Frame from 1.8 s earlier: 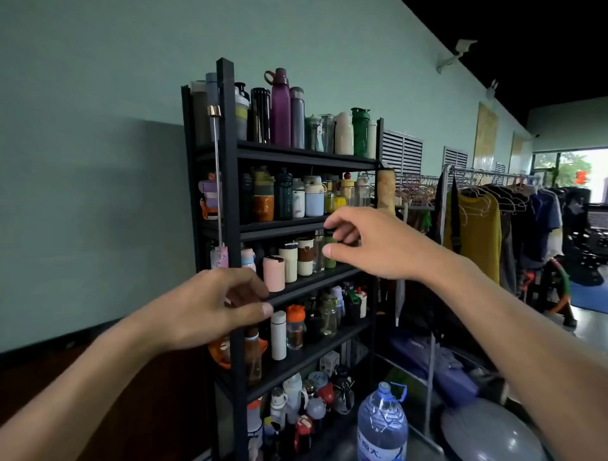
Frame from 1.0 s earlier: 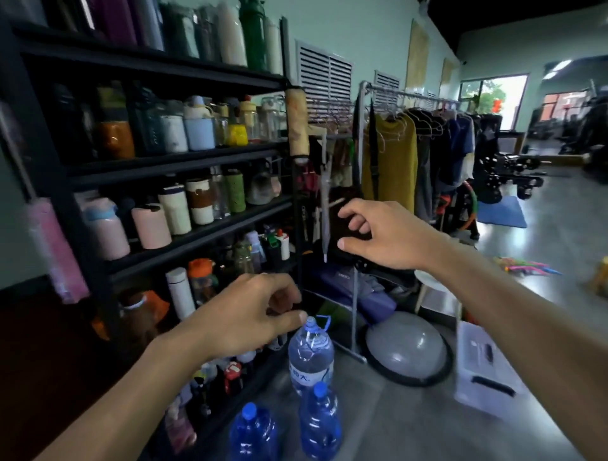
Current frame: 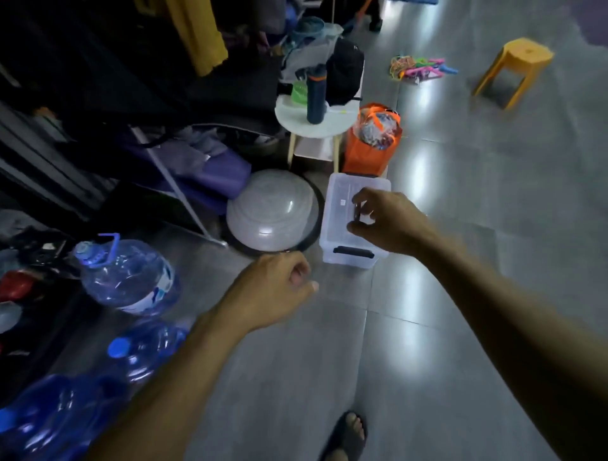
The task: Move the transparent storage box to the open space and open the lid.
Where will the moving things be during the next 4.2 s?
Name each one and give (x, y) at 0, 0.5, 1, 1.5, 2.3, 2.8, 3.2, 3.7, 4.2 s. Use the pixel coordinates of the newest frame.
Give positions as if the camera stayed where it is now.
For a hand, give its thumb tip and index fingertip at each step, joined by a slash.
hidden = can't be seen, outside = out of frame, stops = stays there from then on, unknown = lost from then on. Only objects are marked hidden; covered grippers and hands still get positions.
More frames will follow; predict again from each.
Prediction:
transparent storage box: (353, 226) (353, 226) (357, 224) (364, 218) (464, 111) (469, 57) (476, 18) outside outside
transparent lid with black handle: (356, 213) (356, 213) (358, 210) (367, 203) (479, 89) (484, 31) outside outside outside
left hand: (316, 285)/(308, 276) (362, 208)/(356, 205) (346, 220)/(324, 209) (357, 216)/(330, 205) (463, 98)/(435, 85) (472, 34)/(446, 25) outside outside outside
right hand: (347, 222)/(350, 201) (383, 186)/(387, 177) (378, 206)/(390, 198) (386, 198)/(399, 190) (507, 80)/(525, 75) (509, 18)/(520, 20) outside outside outside

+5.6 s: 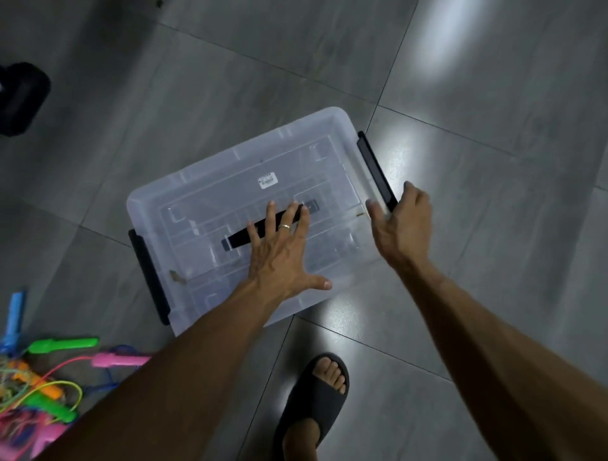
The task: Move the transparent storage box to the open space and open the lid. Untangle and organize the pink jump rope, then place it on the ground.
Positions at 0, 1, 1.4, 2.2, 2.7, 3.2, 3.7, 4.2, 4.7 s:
transparent storage box: (261, 223) (263, 200) stops
transparent lid with black handle: (261, 221) (275, 239) (238, 232) (350, 239) (572, 430) (471, 368) (462, 362) (462, 362) hidden
left hand: (333, 281)/(305, 203) (153, 248)/(166, 252) (129, 243)/(118, 235) (207, 223)/(199, 199) (464, 315)/(478, 290) (410, 299)/(421, 288) (409, 356)/(413, 329) (83, 456)/(103, 404) outside
right hand: (373, 199)/(398, 191) (221, 257)/(243, 236) (227, 247)/(231, 221) (338, 239)/(348, 228) (534, 395)/(544, 396) (449, 351)/(456, 351) (456, 349)/(469, 337) (163, 357)/(191, 315) outside

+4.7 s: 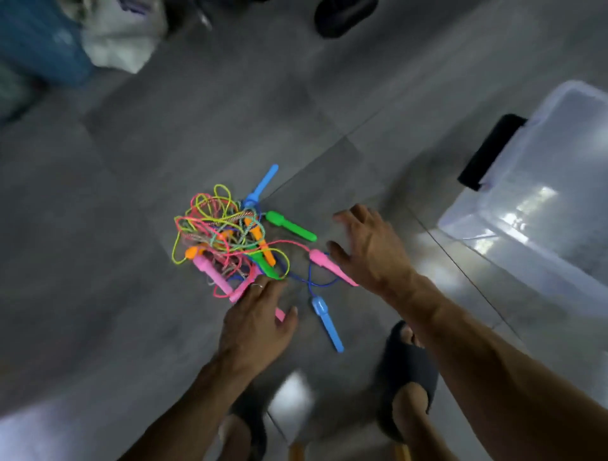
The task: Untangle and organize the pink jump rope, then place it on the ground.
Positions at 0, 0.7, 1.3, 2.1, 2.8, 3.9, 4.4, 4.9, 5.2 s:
pink jump rope: (266, 252) (275, 242) (201, 304) (129, 354) (125, 338) (249, 324) (326, 217) (348, 240) (244, 272)
striped jump rope with pink handles: (214, 257) (214, 257) (214, 257) (245, 295) (209, 342) (209, 342) (339, 280) (289, 313) (226, 317)
left hand: (293, 308)/(287, 289) (291, 289)/(285, 279) (189, 328)/(190, 302) (88, 346)/(98, 376) (163, 331)/(147, 306) (236, 310)/(223, 306) (336, 286)/(341, 238) (294, 296)/(285, 296) (215, 296)/(216, 300)
right hand: (330, 247)/(338, 223) (299, 244)/(304, 241) (231, 290)/(218, 288) (237, 292)/(228, 306) (132, 286)/(129, 300) (219, 319)/(224, 289) (305, 202)/(310, 195) (354, 197)/(361, 184) (262, 257)/(256, 243)

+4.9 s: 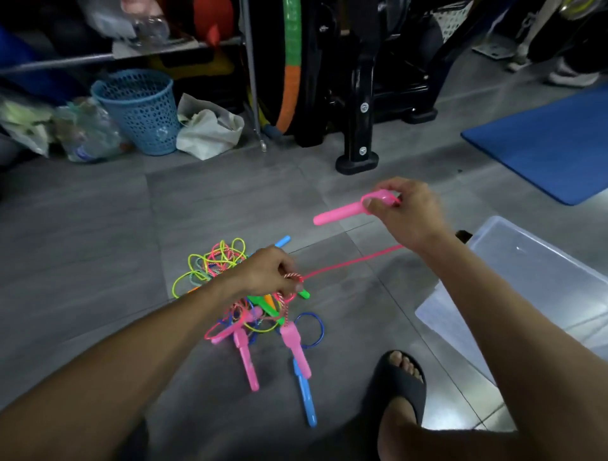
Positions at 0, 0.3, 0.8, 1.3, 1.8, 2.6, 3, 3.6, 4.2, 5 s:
pink jump rope: (356, 228) (284, 232) (232, 237) (222, 269) (229, 260) (173, 299) (213, 285) (214, 246) (162, 253) (192, 256)
striped jump rope with pink handles: (290, 309) (240, 294) (222, 264) (214, 286) (204, 292) (179, 277) (164, 259) (164, 252) (153, 256) (212, 284)
left hand: (300, 289)/(293, 288) (240, 269)/(241, 270) (215, 232)/(215, 231) (221, 251)/(223, 251) (187, 260)/(191, 261) (155, 242)/(159, 249) (132, 232)/(137, 235) (124, 215)/(131, 212) (109, 217)/(114, 211) (206, 273)/(209, 278)
right hand: (365, 198)/(369, 196) (306, 210)/(305, 202) (243, 234)/(236, 220) (278, 184)/(264, 182) (293, 221)/(278, 216) (204, 290)/(186, 284) (222, 274)/(228, 285) (253, 233)/(262, 250) (167, 272)/(154, 267) (184, 238)/(174, 258)

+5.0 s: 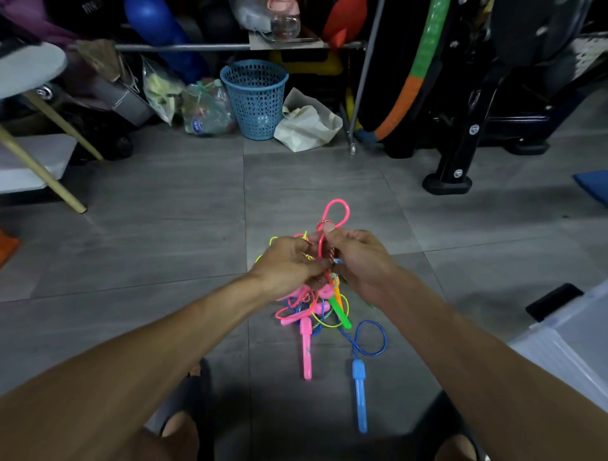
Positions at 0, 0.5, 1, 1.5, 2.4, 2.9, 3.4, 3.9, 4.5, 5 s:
pink jump rope: (323, 242) (253, 267) (298, 268) (283, 264) (264, 269) (267, 277) (232, 241) (239, 245) (258, 266) (249, 248)
striped jump rope with pink handles: (318, 271) (335, 286) (309, 345) stops
left hand: (332, 261)/(331, 265) (255, 216)/(260, 224) (288, 239)/(285, 249) (287, 263)/(277, 283) (279, 248)/(286, 238) (310, 259)/(327, 265) (239, 201)/(253, 183) (253, 219)/(269, 202) (307, 251)/(317, 249) (282, 240)/(302, 225)
right hand: (320, 224)/(309, 240) (388, 239)/(383, 244) (313, 243)/(310, 249) (373, 200)/(362, 205) (288, 255)/(281, 253) (310, 214)/(323, 214) (328, 250)/(323, 258) (313, 258)/(307, 263) (310, 233)/(320, 208) (323, 236)/(329, 238)

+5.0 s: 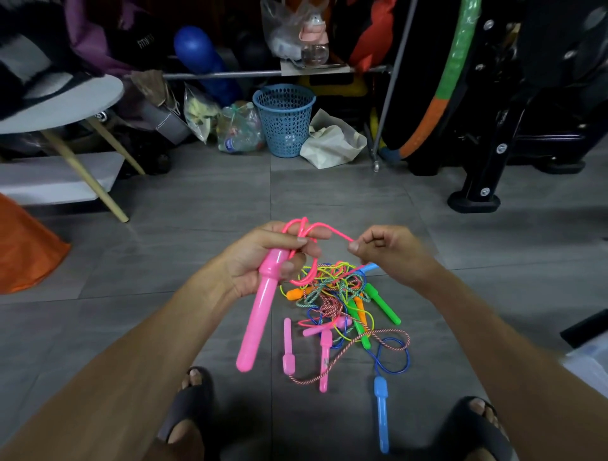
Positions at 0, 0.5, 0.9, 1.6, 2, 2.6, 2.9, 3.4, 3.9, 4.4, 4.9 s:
pink jump rope: (283, 259) (277, 257) (288, 253) (293, 276) (278, 258) (265, 248) (262, 244) (280, 269) (281, 273) (267, 250) (278, 246)
left hand: (316, 251)/(333, 239) (293, 227)/(298, 237) (302, 220)/(302, 215) (334, 260)/(323, 276) (311, 241)/(312, 255) (263, 204)/(270, 211) (263, 200)/(281, 199) (309, 252)/(305, 260) (322, 282)/(317, 282) (286, 218)/(290, 230) (294, 222)/(305, 209)
right hand: (350, 250)/(356, 252) (371, 223)/(362, 220) (343, 273)/(333, 281) (332, 261)/(338, 244) (340, 278)/(334, 278) (346, 265)/(353, 262) (352, 251)/(346, 256) (315, 271)/(300, 265) (361, 253)/(359, 252) (357, 222)/(354, 223) (349, 267)/(340, 271)

